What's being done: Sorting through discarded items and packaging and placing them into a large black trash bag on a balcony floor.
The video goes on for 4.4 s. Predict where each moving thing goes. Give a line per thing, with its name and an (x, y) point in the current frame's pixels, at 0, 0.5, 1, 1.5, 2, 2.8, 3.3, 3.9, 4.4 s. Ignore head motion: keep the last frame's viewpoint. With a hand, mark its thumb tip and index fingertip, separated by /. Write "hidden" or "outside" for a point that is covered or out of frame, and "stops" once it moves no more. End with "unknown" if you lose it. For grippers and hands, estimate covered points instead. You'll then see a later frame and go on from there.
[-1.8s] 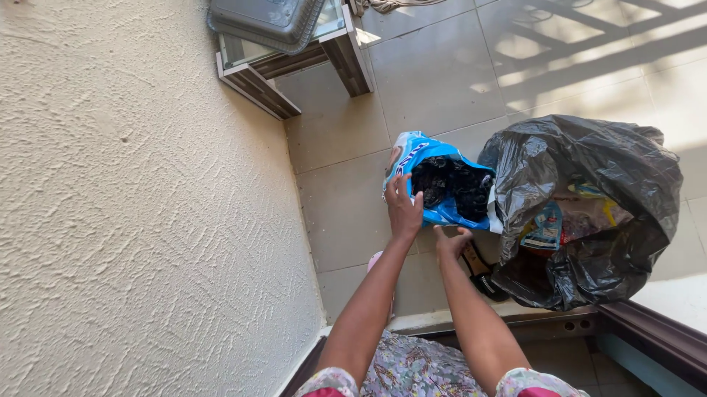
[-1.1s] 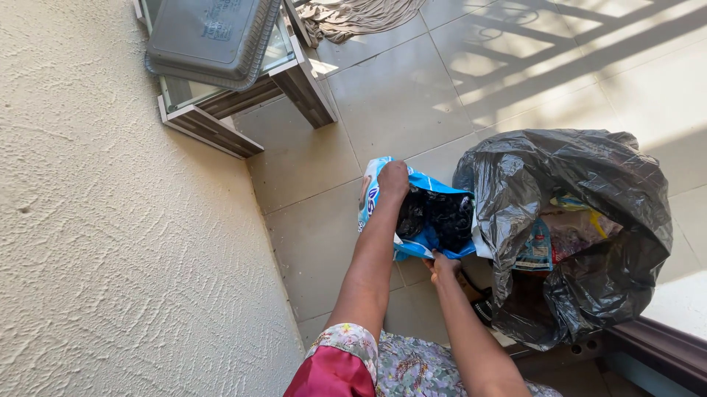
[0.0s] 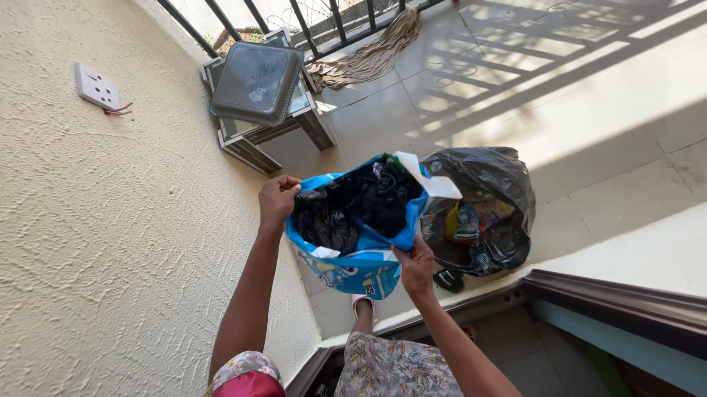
blue diaper packaging bag: (359, 221) (504, 205) (480, 198) (492, 172) (482, 184) (478, 180) (479, 179) (482, 171) (479, 171)
large black trash bag: (479, 212) (479, 212) (479, 212) (479, 212) (479, 212) (479, 212) (460, 201) (459, 195) (457, 196)
left hand: (299, 186)/(299, 183) (417, 163)/(418, 160) (418, 175)/(420, 173) (433, 177)/(433, 176) (444, 184)/(445, 189) (466, 188)/(436, 180) (467, 188)/(437, 178) (469, 178)/(438, 167) (468, 180)/(435, 167)
right hand: (395, 245)/(395, 234) (532, 235)/(533, 217) (516, 209)/(518, 197) (527, 191)/(530, 185) (496, 202)/(497, 201) (482, 208)/(480, 201) (487, 254)/(482, 246) (497, 231)/(497, 230) (493, 233)/(495, 233)

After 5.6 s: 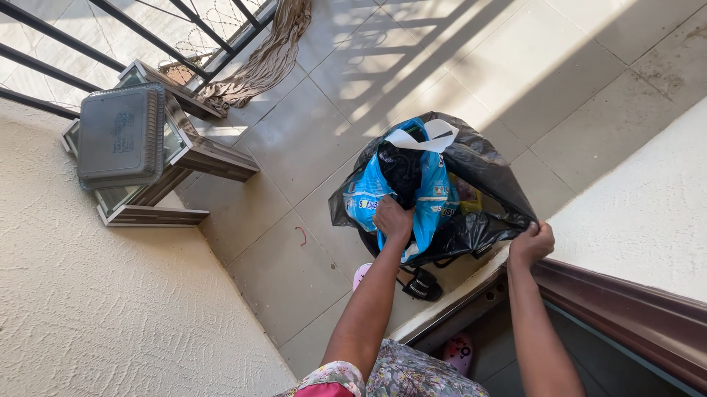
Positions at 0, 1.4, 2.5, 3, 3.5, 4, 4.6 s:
blue diaper packaging bag: (402, 187) (398, 176) (417, 195) (394, 189) (398, 194) (393, 199) (395, 208)
large black trash bag: (442, 192) (432, 195) (430, 210) (417, 204) (425, 208) (411, 206) (411, 201)
left hand: (414, 205)/(390, 201) (358, 173)/(363, 191) (484, 187)/(485, 190) (457, 219)/(458, 211) (343, 183)/(341, 187) (341, 199)/(342, 201) (361, 240)/(329, 252)
right hand: (532, 222)/(531, 222) (541, 162)/(529, 159) (492, 201)/(484, 179) (469, 205)/(447, 188) (503, 211)/(492, 194) (501, 184)/(494, 170) (531, 150)/(526, 143)

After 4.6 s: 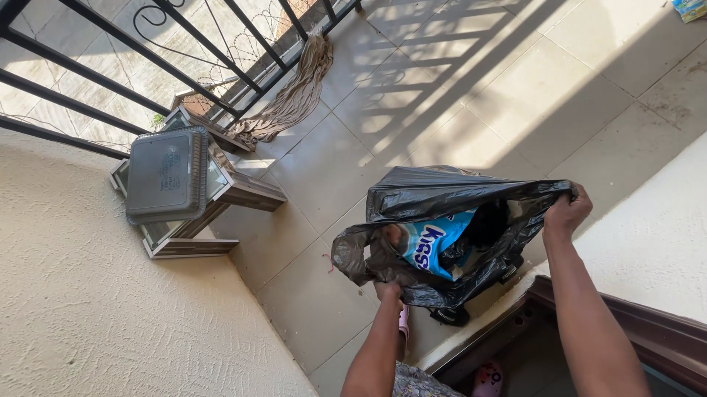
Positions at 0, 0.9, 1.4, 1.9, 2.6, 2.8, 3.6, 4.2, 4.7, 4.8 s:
blue diaper packaging bag: (433, 240) (469, 218) (470, 257) (470, 229) (591, 154) (575, 185) hidden hidden hidden hidden
large black trash bag: (447, 234) (465, 208) (462, 230) (455, 219) (556, 170) (563, 173) (568, 183) stops
left hand: (397, 269)/(365, 280) (394, 226)/(399, 222) (405, 258)/(409, 254) (398, 228)/(401, 230) (498, 137)/(512, 132) (516, 170)/(517, 167) (551, 257)/(551, 226) (509, 293)/(497, 287) (574, 362)/(582, 283) (580, 375)/(594, 295)
right hand: (563, 190)/(557, 183) (569, 227)/(571, 228) (526, 282)/(535, 238) (516, 256)/(521, 257) (677, 194)/(660, 194) (629, 233)/(636, 235) (611, 239)/(634, 230) (600, 302)/(616, 289) (599, 338)/(672, 316) (598, 352)/(676, 324)

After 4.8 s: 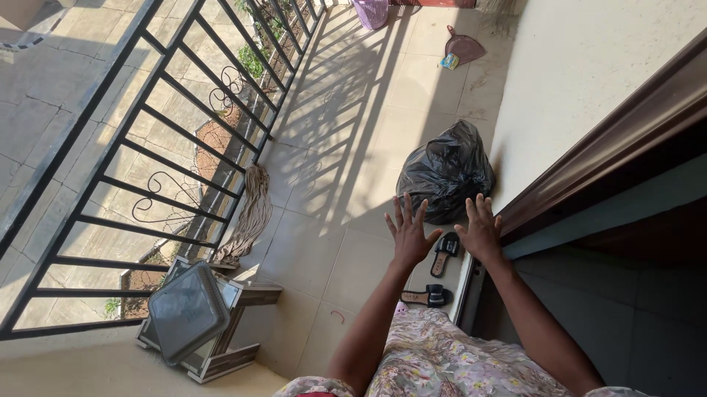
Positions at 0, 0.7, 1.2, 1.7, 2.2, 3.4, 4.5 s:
left hand: (442, 232)/(425, 200) (449, 263)/(426, 237) (374, 232)/(367, 210) (371, 194)/(355, 169) (351, 112)/(337, 88) outside outside
right hand: (457, 226)/(469, 198) (488, 254)/(490, 223) (451, 219)/(457, 189) (418, 184)/(428, 153) (415, 127)/(424, 100) (378, 19)/outside outside

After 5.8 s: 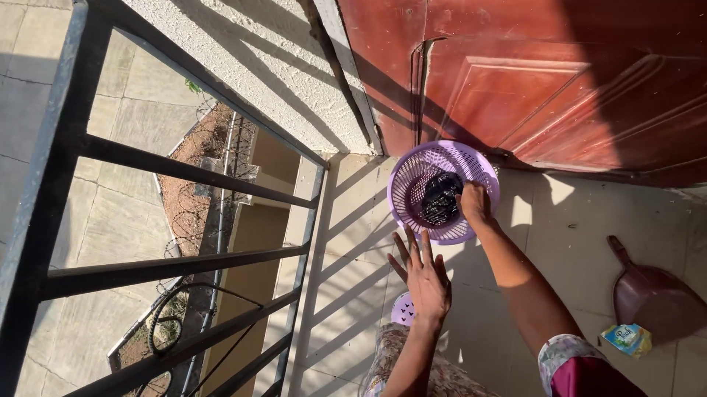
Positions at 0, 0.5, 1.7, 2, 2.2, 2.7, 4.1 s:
small tied black plastic bag: (442, 196) (439, 198) (697, 240) outside hidden hidden hidden
left hand: (437, 254)/(422, 227) (427, 241)/(415, 214) (531, 360)/(517, 310) outside outside unknown
right hand: (463, 188)/(466, 189) (440, 194)/(459, 180) (684, 232)/(700, 222) outside outside unknown

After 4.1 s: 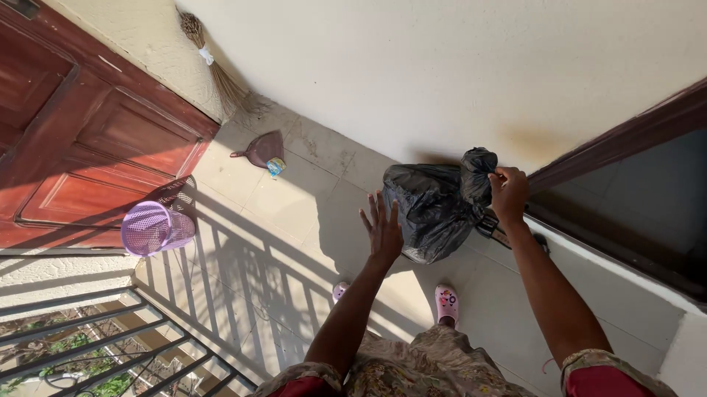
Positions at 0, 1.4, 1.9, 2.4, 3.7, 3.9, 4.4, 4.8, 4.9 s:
small tied black plastic bag: (478, 176) (464, 187) (426, 214) hidden hidden hidden hidden hidden hidden
left hand: (398, 224)/(394, 199) (425, 249)/(424, 247) (401, 232)/(403, 231) (403, 237)/(405, 237) (373, 280)/(360, 264) (352, 294)/(337, 280) (288, 308)/(270, 298) (217, 306)/(200, 298) (208, 301)/(190, 293)
right hand: (489, 172)/(495, 170) (476, 187)/(478, 182) (440, 212)/(439, 208) (442, 212)/(440, 208) (483, 232)/(481, 230) (467, 229)/(466, 225) (434, 214)/(432, 212) (367, 205)/(364, 204) (356, 203)/(353, 202)

